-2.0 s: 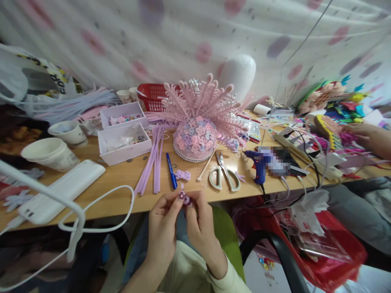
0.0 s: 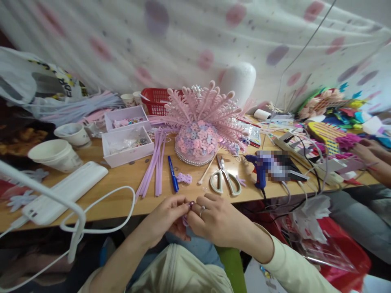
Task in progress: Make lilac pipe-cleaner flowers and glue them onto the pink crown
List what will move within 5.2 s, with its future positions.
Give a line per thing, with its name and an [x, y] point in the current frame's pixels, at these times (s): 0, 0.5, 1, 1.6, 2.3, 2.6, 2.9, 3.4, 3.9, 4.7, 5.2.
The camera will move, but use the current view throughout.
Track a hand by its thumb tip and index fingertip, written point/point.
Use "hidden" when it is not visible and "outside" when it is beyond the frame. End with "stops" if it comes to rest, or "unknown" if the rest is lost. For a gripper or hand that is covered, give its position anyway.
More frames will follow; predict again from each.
lilac pipe-cleaner flower: [189, 211] [191, 199] [194, 202] [193, 201] [195, 197] [196, 199] [196, 206] [195, 206] [193, 211] [205, 197] [193, 204]
left hand: [200, 203]/[192, 211] [191, 193]/[190, 203] [186, 201]/[192, 203] [193, 191]/[192, 200] [189, 204]/[193, 206] [198, 205]/[195, 208] [203, 211]/[194, 212] [191, 214]/[191, 218] [193, 214]/[192, 223] [196, 210]/[190, 213] [195, 206]/[194, 217]
right hand: [186, 215]/[193, 221] [187, 208]/[193, 213] [198, 199]/[201, 221] [195, 204]/[193, 218] [198, 201]/[197, 216] [198, 203]/[199, 210] [194, 207]/[197, 215] [192, 209]/[195, 217] [196, 215]/[195, 219] [208, 196]/[205, 203] [198, 204]/[195, 211]

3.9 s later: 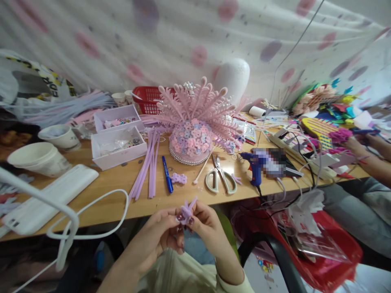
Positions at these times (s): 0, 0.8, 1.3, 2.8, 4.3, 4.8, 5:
lilac pipe-cleaner flower: [187, 212] [200, 197] [187, 205] [189, 208] [184, 204] [187, 207] [185, 201]
left hand: [187, 216]/[186, 224] [190, 211]/[184, 214] [188, 207]/[188, 219] [185, 200]/[183, 220] [177, 196]/[180, 198] [190, 205]/[187, 206] [184, 199]/[184, 199]
right hand: [189, 217]/[190, 220] [202, 196]/[200, 203] [191, 205]/[189, 212] [192, 210]/[188, 223] [192, 204]/[189, 210] [194, 208]/[191, 213] [198, 201]/[194, 205]

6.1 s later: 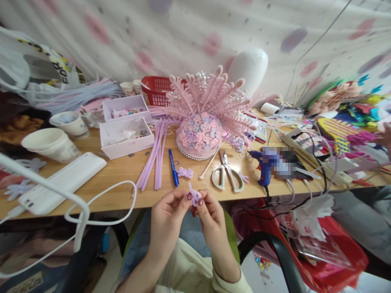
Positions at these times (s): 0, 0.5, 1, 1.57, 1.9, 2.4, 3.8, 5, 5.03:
lilac pipe-cleaner flower: [195, 197] [195, 196] [195, 200] [199, 212] [198, 209] [200, 206] [189, 200] [202, 196] [203, 196]
white-handled scissors: [226, 171] [226, 171] [226, 171] [226, 171] [226, 171] [226, 171] [219, 212] [213, 211] [214, 211]
left hand: [193, 193]/[194, 194] [194, 193]/[194, 194] [198, 201]/[197, 198] [196, 213]/[194, 209] [196, 208]/[195, 209] [195, 208]/[204, 215] [188, 197]/[183, 197] [201, 192]/[199, 197] [201, 192]/[200, 197]
right hand: [198, 198]/[194, 204] [198, 198]/[195, 205] [197, 206]/[193, 207] [209, 214]/[200, 195] [205, 202]/[202, 207] [198, 199]/[199, 209] [218, 258]/[206, 199] [217, 259]/[198, 206] [218, 258]/[199, 206]

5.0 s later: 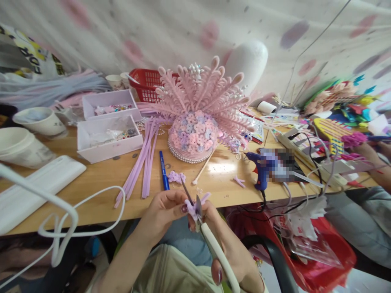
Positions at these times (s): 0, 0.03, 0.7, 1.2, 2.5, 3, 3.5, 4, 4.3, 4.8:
lilac pipe-cleaner flower: [193, 210] [194, 210] [218, 203] [225, 198] [200, 201] [200, 219] [195, 213] [189, 207] stops
white-handled scissors: [205, 229] [206, 229] [224, 221] [229, 215] [234, 178] stops
left hand: [191, 207]/[189, 209] [192, 206]/[191, 209] [219, 200]/[214, 201] [227, 194]/[222, 197] [199, 204]/[193, 202] [197, 214]/[205, 212] [191, 209]/[198, 212] [183, 205]/[192, 208] [185, 206]/[196, 205] [188, 206]/[186, 205]
right hand: outside/[189, 219] [209, 292]/[190, 219] [209, 234]/[211, 209] [209, 219]/[217, 210] [206, 201]/[196, 202] [213, 216]/[196, 224] [207, 213]/[195, 217] [198, 214]/[191, 216] [197, 215]/[189, 207] [190, 213]/[185, 208]

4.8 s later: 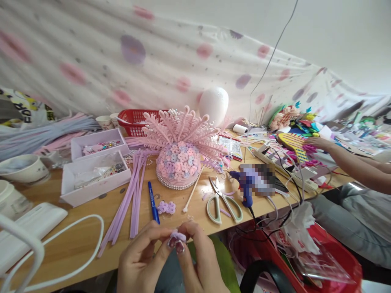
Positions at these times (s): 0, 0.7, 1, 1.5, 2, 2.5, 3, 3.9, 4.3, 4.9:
lilac pipe-cleaner flower: [178, 237] [181, 238] [183, 239] [185, 240] [184, 236] [182, 210] [179, 198] stops
lilac pipe cleaner: hidden hidden hidden hidden hidden hidden [127, 195] [118, 190] [106, 171] [211, 208]
left hand: [176, 237]/[175, 237] [179, 238]/[175, 241] [182, 237]/[178, 242] [179, 237]/[179, 241] [173, 239]/[179, 240] [141, 221]/[145, 217] [121, 216]/[118, 215] [111, 217]/[114, 224] [114, 227]/[120, 236] [147, 218]/[140, 216]
right hand: [179, 244]/[175, 240] [185, 242]/[179, 246] [187, 238]/[181, 246] [189, 239]/[185, 237] [191, 234]/[188, 237] [186, 210]/[185, 209] [208, 196]/[209, 209] [211, 213]/[214, 240] [192, 222]/[185, 212] [206, 225]/[192, 216]

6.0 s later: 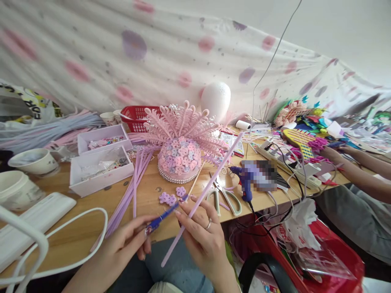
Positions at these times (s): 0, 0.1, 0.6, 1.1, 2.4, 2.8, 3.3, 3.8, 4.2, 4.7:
blue pen: [164, 216] [167, 236] [170, 244] [173, 248] [153, 227] outside [154, 237] [148, 250] [151, 259] [161, 226]
lilac pipe cleaner: [203, 196] [197, 200] [197, 198] [196, 222] [159, 218] [165, 290] [165, 229] [168, 238] [165, 252] [166, 221]
left hand: [151, 228]/[156, 223] [155, 232]/[163, 228] [179, 251]/[182, 241] [171, 257]/[174, 245] [152, 228]/[158, 219] [151, 286]/[150, 272] [154, 237]/[157, 229] [157, 247]/[159, 238] [162, 258]/[166, 243] [156, 230]/[166, 221]
right hand: [188, 223]/[173, 213] [186, 226]/[170, 215] [182, 232]/[165, 221] [190, 224]/[182, 219] [161, 252]/[167, 272] [182, 257]/[183, 254] [179, 234]/[177, 243] [178, 235]/[171, 231] [172, 250]/[167, 250] [177, 226]/[184, 245]

